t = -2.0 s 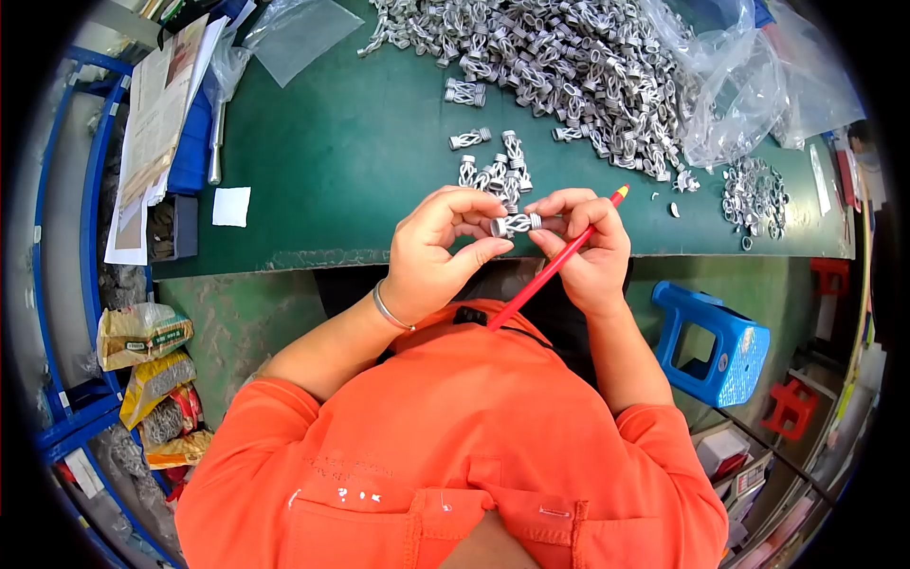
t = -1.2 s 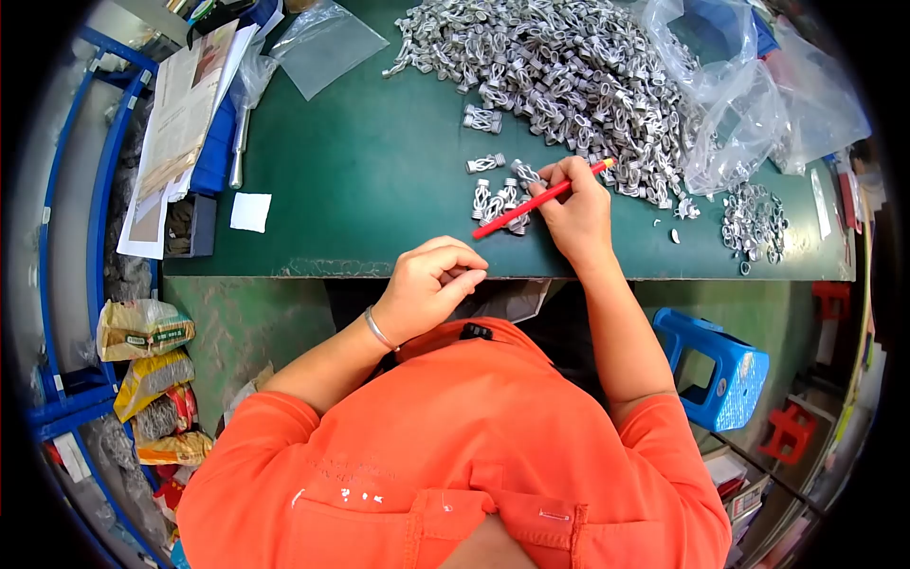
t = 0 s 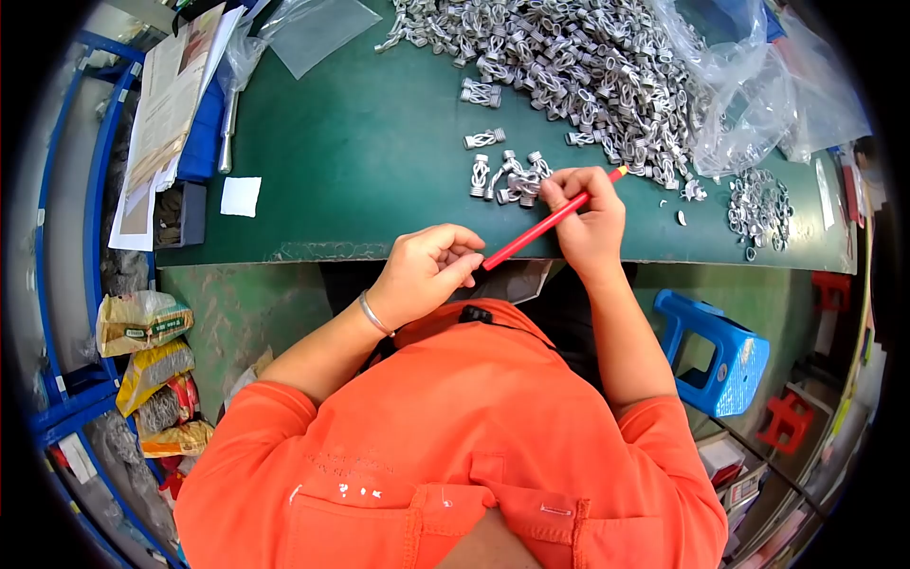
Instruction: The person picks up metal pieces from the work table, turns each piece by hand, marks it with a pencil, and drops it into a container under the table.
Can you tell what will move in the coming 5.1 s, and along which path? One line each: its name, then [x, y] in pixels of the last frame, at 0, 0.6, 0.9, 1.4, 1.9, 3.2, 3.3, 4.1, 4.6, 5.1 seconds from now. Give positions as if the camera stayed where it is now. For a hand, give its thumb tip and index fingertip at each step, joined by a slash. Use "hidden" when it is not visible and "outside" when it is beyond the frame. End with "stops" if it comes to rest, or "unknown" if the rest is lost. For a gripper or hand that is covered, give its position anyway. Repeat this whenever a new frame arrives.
red pencil: [555, 218] [566, 275] [569, 265] [567, 226] [563, 278] [562, 275] [563, 276] [567, 231] [565, 273] [562, 203]
openwork metal piece: [535, 185] [526, 236] [501, 276] hidden hidden hidden hidden hidden hidden hidden
openwork metal piece: hidden hidden hidden [550, 182] [525, 237] hidden hidden hidden hidden hidden
openwork metal piece: hidden hidden hidden hidden [524, 171] [524, 171] [524, 171] [539, 185] [520, 235] hidden
left hand: [475, 257]/[477, 246] [502, 248]/[507, 225] [484, 275]/[489, 264] [479, 255]/[482, 245] [505, 244]/[508, 215] [504, 250]/[511, 226] [503, 249]/[508, 226] [478, 253]/[483, 245] [502, 252]/[506, 227] [484, 268]/[489, 252]
right hand: [542, 183]/[565, 194] [548, 249]/[579, 250] [551, 237]/[576, 244] [554, 198]/[579, 202] [543, 249]/[573, 245] [543, 245]/[572, 242] [543, 250]/[575, 251] [553, 194]/[576, 202] [544, 246]/[576, 245] [548, 185]/[571, 182]

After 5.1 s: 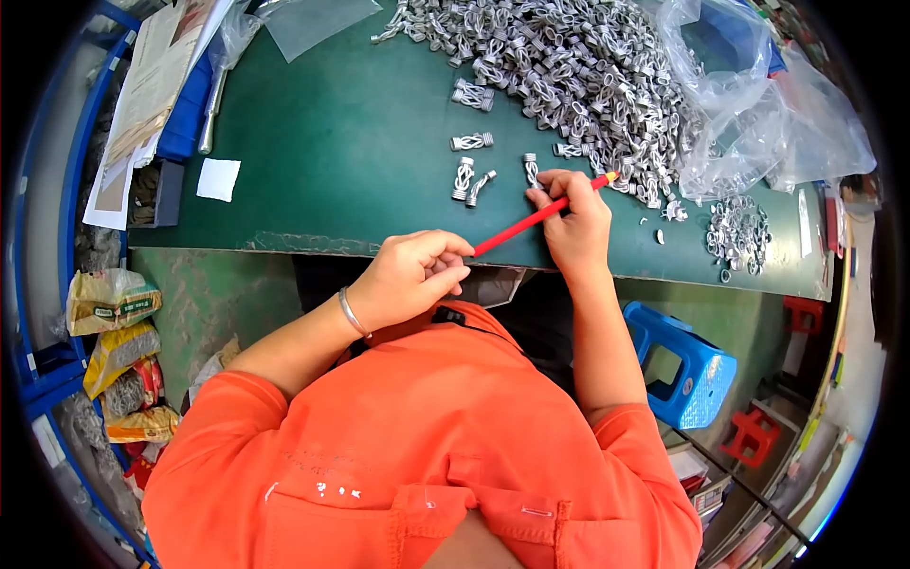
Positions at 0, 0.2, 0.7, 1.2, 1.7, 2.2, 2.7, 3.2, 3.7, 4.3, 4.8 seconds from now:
red pencil: [545, 213] [553, 232] [550, 286] [600, 263] [572, 269] [536, 286] [585, 277] [563, 271] [554, 276] [547, 220] [544, 267]
openwork metal piece: [533, 174] [527, 185] [503, 242] [481, 236] [481, 235] [489, 242] [488, 236] [483, 236] [518, 225] hidden hidden
openwork metal piece: [462, 178] [462, 178] [462, 178] [462, 178] [462, 178] [462, 178] [462, 178] [462, 178] [462, 178] [465, 178] [492, 220]
left hand: [462, 272]/[467, 257] [462, 257]/[467, 241] [483, 246]/[490, 221] [472, 245]/[472, 231] [474, 241]/[473, 230] [465, 249]/[471, 229] [465, 246]/[469, 228] [464, 245]/[468, 225] [469, 252]/[473, 227] [469, 215]/[463, 187] [476, 234]/[477, 212]
right hand: [532, 194]/[556, 193] [551, 190]/[570, 197] [535, 244]/[560, 244] [573, 217]/[552, 207] [523, 227]/[525, 235] [511, 250]/[527, 251] [550, 231]/[547, 207] [516, 234]/[501, 235] [531, 232]/[536, 229] [533, 185]/[526, 174] [506, 231]/[530, 237]

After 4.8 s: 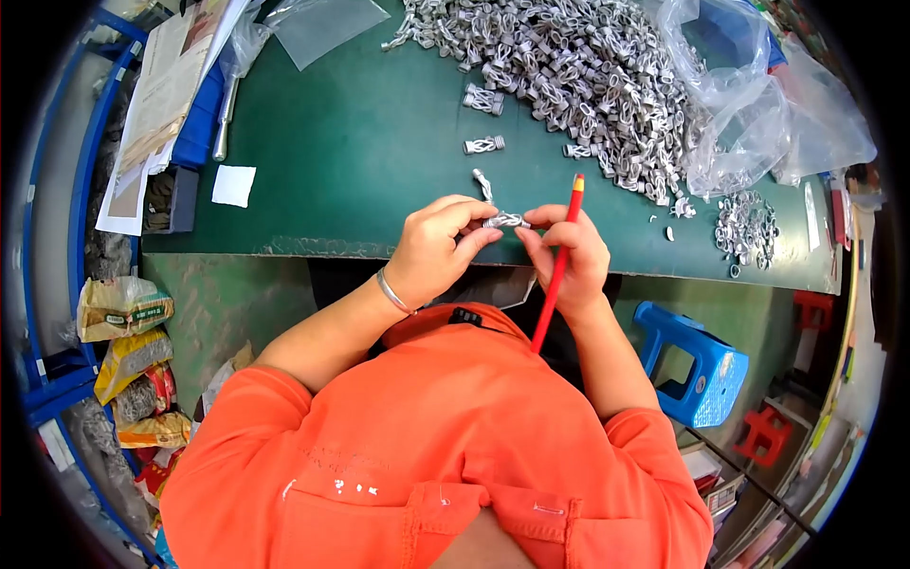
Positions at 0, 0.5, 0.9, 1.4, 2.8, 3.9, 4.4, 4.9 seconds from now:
red pencil: [557, 265] [577, 271] [581, 294] [509, 232] [510, 175] [557, 292] [566, 284] [565, 247]
openwork metal piece: [506, 220] [512, 249] [517, 263] hidden hidden hidden hidden hidden
openwork metal piece: [483, 145] [483, 145] [483, 145] [483, 145] [483, 148] [491, 271] hidden hidden
left hand: [491, 234]/[491, 213] [496, 255]/[498, 232] [494, 274]/[500, 252] [460, 243]/[460, 234] [466, 254]/[471, 239] [470, 282]/[472, 248] [470, 262]/[479, 235] [499, 182]/[501, 169]
right hand: [520, 231]/[543, 236] [533, 248]/[550, 234] [525, 278]/[573, 261] [482, 216]/[502, 204] [507, 158]/[506, 147] [509, 280]/[541, 267] [527, 259]/[553, 263] [544, 214]/[558, 219]

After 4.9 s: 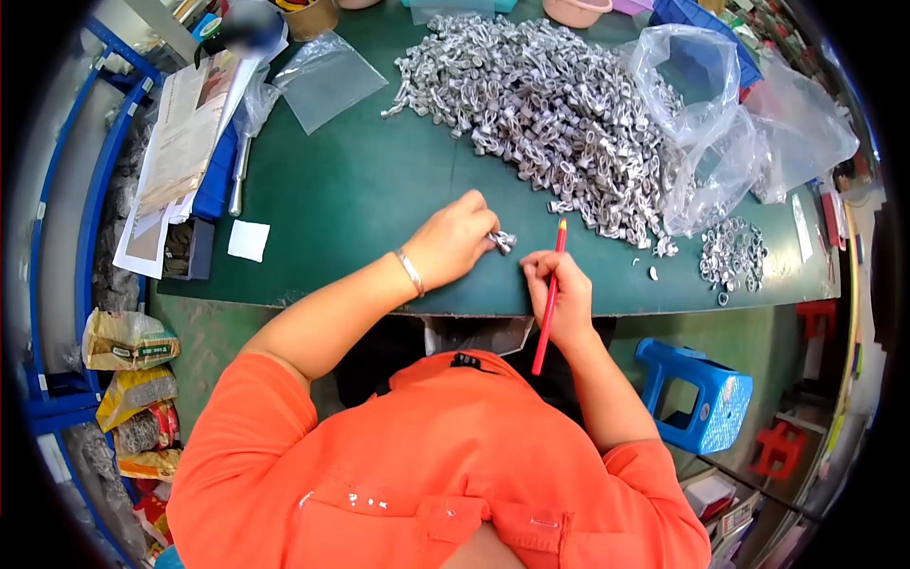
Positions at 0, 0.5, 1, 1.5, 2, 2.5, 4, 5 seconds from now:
red pencil: [550, 296] [527, 291] [556, 320] [536, 333] [542, 320] [557, 327] [588, 287] [569, 287]
openwork metal piece: [505, 239] [495, 259] [502, 296] hidden hidden hidden hidden hidden
openwork metal piece: [499, 246] [467, 270] [467, 271] [467, 272] [491, 290] [497, 306] hidden hidden
heap of metal pieces: [547, 121] [547, 121] [547, 121] [547, 121] [547, 121] [547, 121] [537, 107] [523, 132]
left hand: [489, 241]/[490, 229] [460, 272]/[456, 267] [491, 303]/[492, 279] [451, 279]/[456, 259] [472, 297]/[471, 274] [476, 313]/[472, 305] [494, 28]/[491, 30] [471, 91]/[473, 86]
right hand: [530, 268]/[542, 271] [511, 271]/[519, 264] [517, 297]/[540, 290] [504, 313]/[521, 314] [511, 299]/[532, 292] [513, 317]/[550, 302] [568, 266]/[582, 264] [553, 265]/[567, 264]

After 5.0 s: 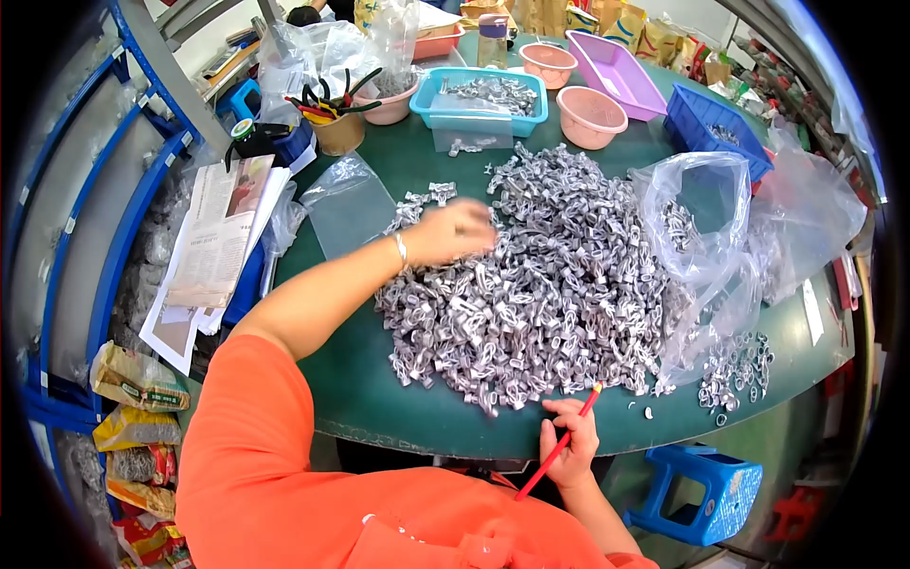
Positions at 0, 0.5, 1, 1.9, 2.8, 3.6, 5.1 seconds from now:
heap of metal pieces: [533, 284] [527, 289] [527, 289] [527, 289] [527, 289] [525, 297] [534, 304]
small clear zip bag: [348, 206] [348, 206] [348, 206] [348, 209] [345, 164] [347, 187] [347, 187]
small clear zip bag: [472, 124] [475, 129] [358, 197] [351, 187] [350, 148] [336, 165] [336, 165]
left hand: [484, 246]/[487, 237] [442, 112]/[441, 114] [300, 181]/[299, 166] [353, 228]/[366, 194] [339, 179]/[365, 149] [467, 239]/[481, 240] [533, 181]/[539, 177]

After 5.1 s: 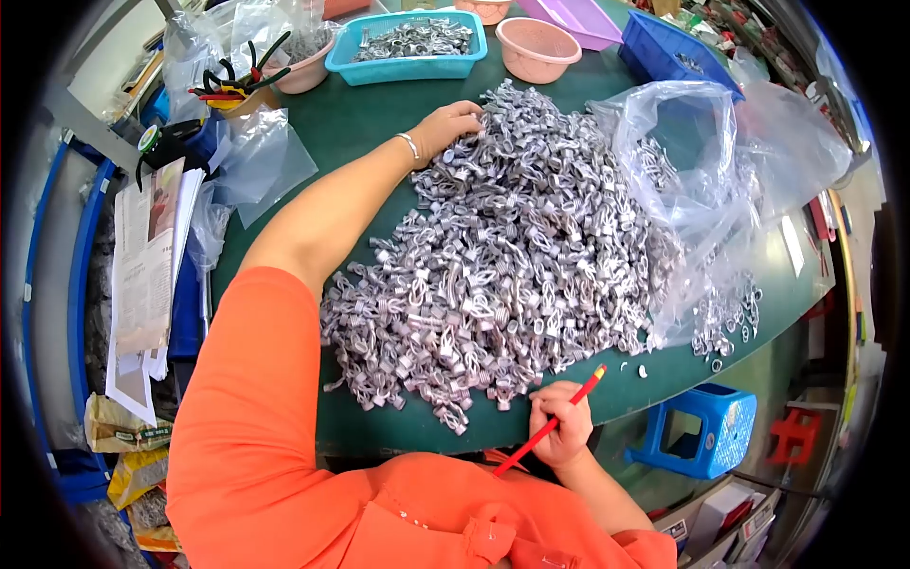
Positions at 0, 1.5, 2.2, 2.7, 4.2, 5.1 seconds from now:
red pencil: [550, 421] [510, 479] [534, 462] [530, 451] [511, 525] [498, 500]
heap of metal pieces: [498, 263] [480, 304] stops
grey-white open container: hidden [458, 483] [456, 476] [444, 505] stops
left hand: [478, 126]/[484, 121] [427, 480]/[455, 451] [458, 471]/[460, 458] [463, 480]/[468, 473] [462, 501]/[465, 490] [439, 487]/[434, 461]
right hand: [539, 397]/[545, 406] [497, 484]/[498, 472] [512, 442]/[528, 457] [515, 429]/[528, 438] [473, 516]/[510, 519] [473, 483]/[495, 483]

